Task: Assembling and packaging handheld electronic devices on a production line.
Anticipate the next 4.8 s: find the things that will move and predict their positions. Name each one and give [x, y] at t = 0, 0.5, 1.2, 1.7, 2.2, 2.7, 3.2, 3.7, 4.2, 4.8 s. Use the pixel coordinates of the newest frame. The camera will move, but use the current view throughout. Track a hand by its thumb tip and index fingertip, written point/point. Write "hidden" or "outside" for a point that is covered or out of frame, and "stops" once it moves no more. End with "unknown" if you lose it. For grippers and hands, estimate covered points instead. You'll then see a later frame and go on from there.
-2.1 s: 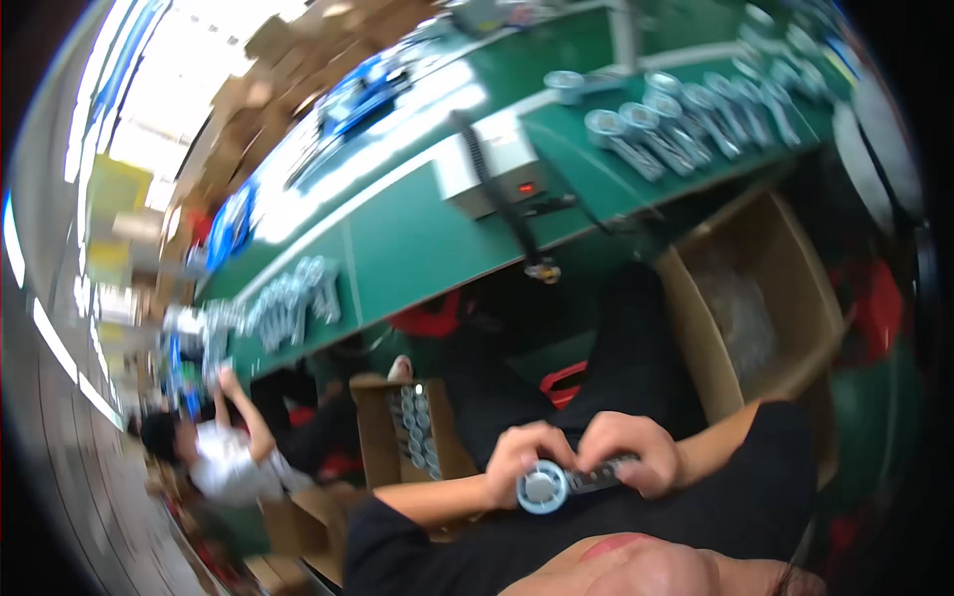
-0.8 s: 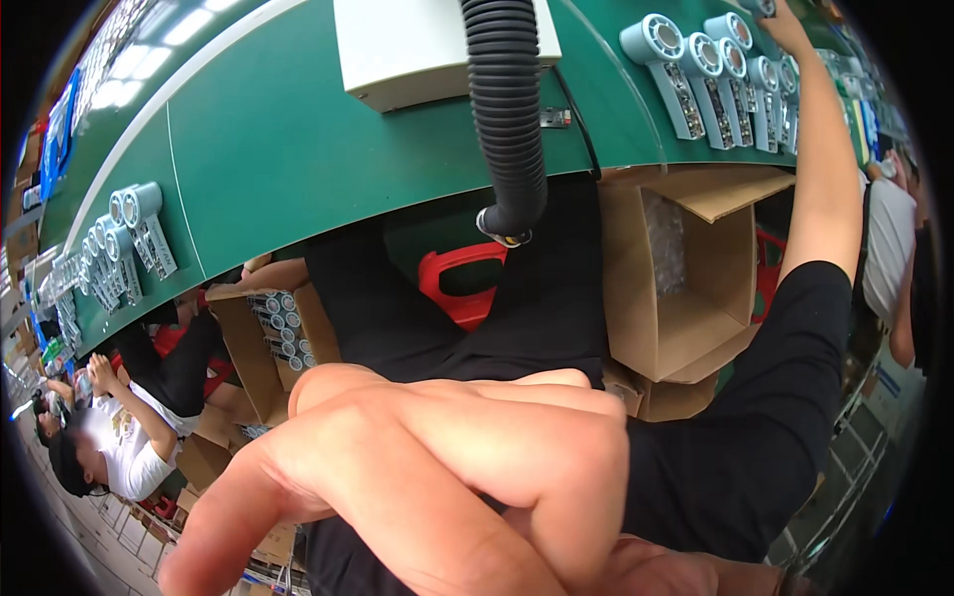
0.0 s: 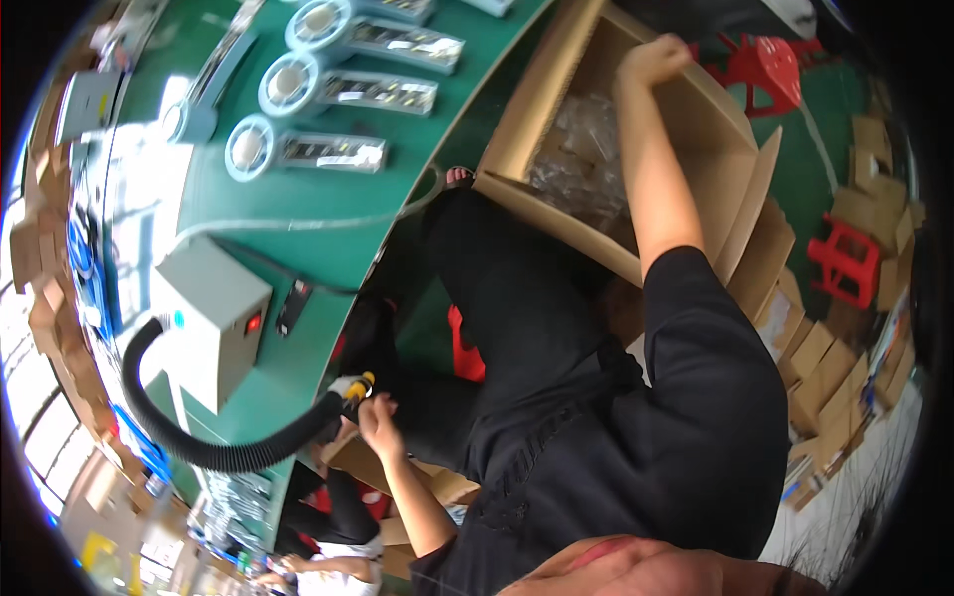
clear plastic bag: [578, 156] [578, 156] [586, 139] [584, 132] [569, 145] [581, 138] [585, 149] [581, 149] [577, 139] [571, 153]
left hand: [376, 399]/[385, 402] [330, 419]/[344, 414] [336, 407]/[351, 404] [333, 407]/[348, 405] [337, 404]/[352, 402] [336, 403]/[351, 403] [336, 407]/[351, 407] [339, 407]/[354, 408] stops
right hand: [666, 37]/[667, 34] [564, 79]/[572, 65] [584, 87]/[584, 81] [608, 71]/[605, 65] [539, 85]/[540, 86] [584, 86]/[587, 92] [595, 125]/[601, 126] [596, 127]/[599, 127] [608, 90]/[601, 94] [527, 106]/[529, 98]

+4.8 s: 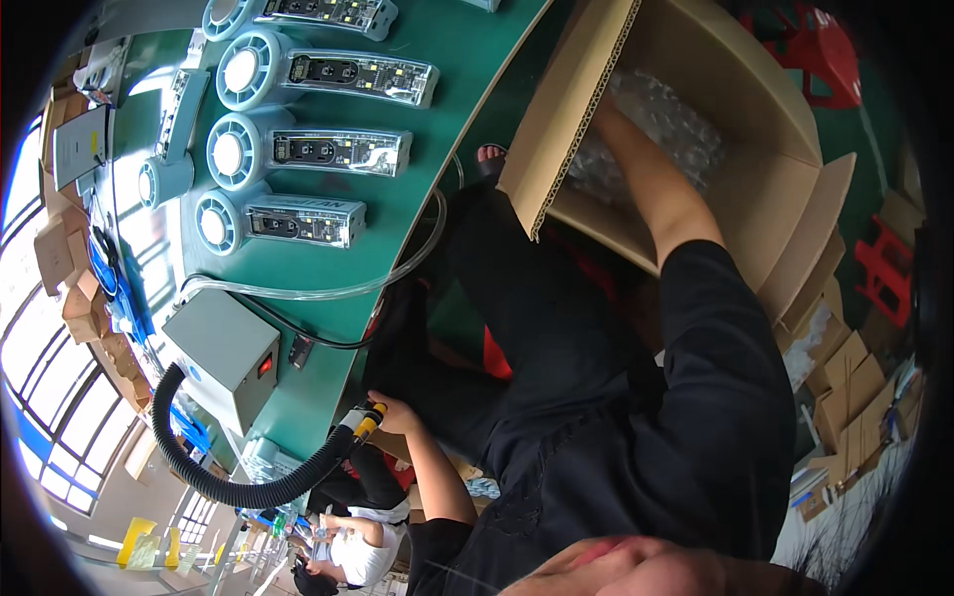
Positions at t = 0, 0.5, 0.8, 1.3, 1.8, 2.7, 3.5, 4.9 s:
clear plastic bag: [611, 143] [608, 144] [602, 121] [616, 133] [611, 136] [613, 133] stops
right hand: [561, 86]/[563, 76] [587, 90]/[582, 78] [595, 78]/[593, 62] [568, 71]/[571, 55] [586, 77]/[589, 69] [620, 99]/[617, 103] [638, 86]/[641, 83] [626, 69]/[629, 70]

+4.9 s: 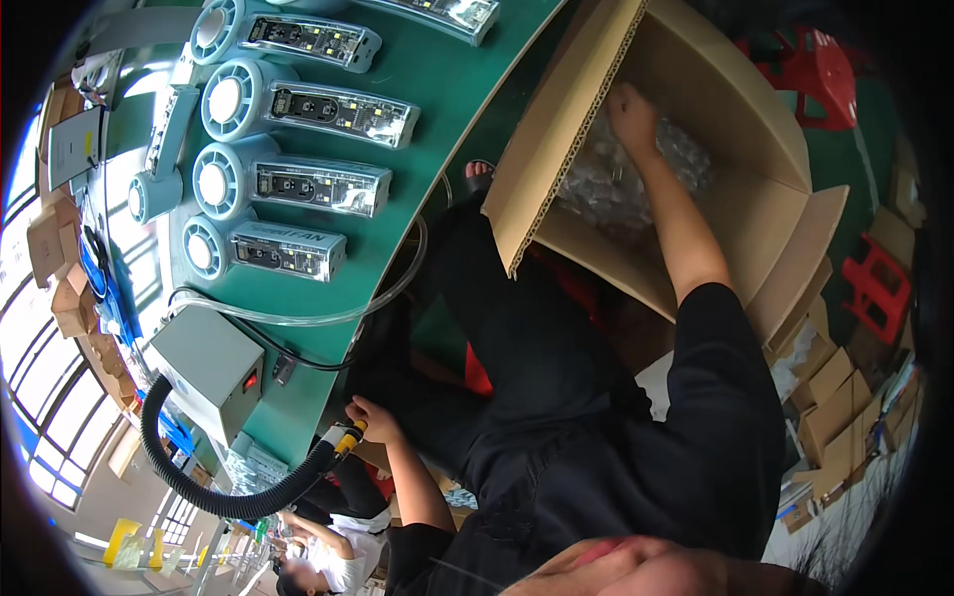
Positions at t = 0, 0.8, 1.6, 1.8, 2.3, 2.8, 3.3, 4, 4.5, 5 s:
clear plastic bag: [608, 152] [612, 148] [621, 171] [601, 174] [614, 143] [606, 151] [604, 146] [611, 181] [616, 163] [615, 146]
right hand: [618, 90]/[620, 92] [649, 106]/[649, 105] [581, 61]/[588, 52] [582, 81]/[585, 75] [624, 134]/[622, 128] [622, 149]/[622, 150] [608, 127]/[616, 113] [585, 92]/[592, 87] [577, 83]/[580, 80] [633, 92]/[637, 87]

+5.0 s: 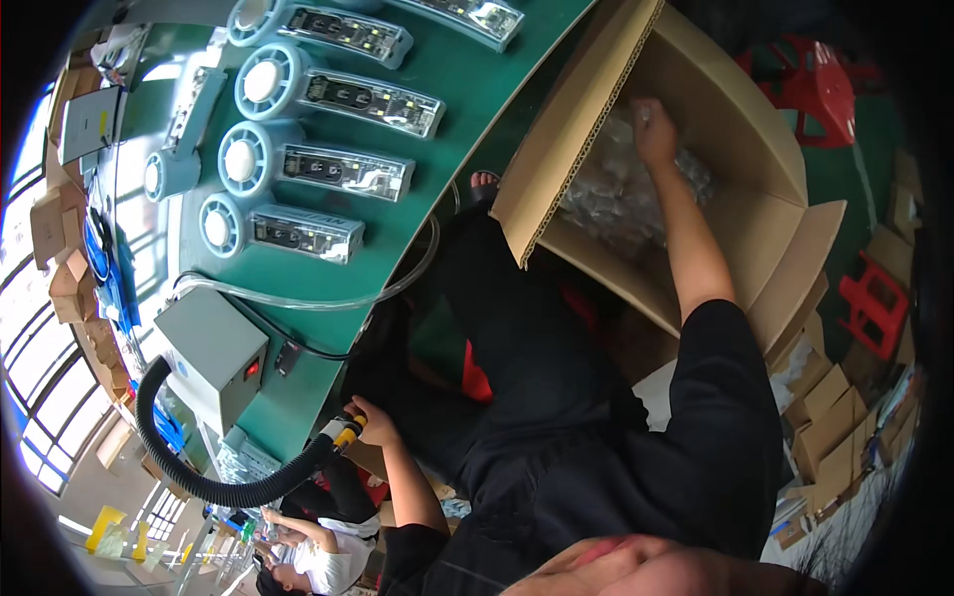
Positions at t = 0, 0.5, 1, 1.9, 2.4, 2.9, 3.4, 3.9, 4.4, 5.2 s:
clear plastic bag: [619, 161] [615, 163] [599, 212] [452, 436] [693, 388] [679, 369] hidden hidden hidden hidden
left hand: [354, 401]/[359, 406] [357, 407]/[363, 409] [375, 416]/[381, 413] [462, 446]/[435, 438] [443, 431]/[443, 423] [457, 470]/[452, 467] outside outside outside [408, 430]/[400, 424]
right hand: [638, 109]/[641, 104] [651, 128]/[656, 122] [673, 202]/[657, 197] [442, 429]/[435, 418] [694, 385]/[684, 391] [693, 347]/[710, 349] [704, 319]/[715, 318] unknown

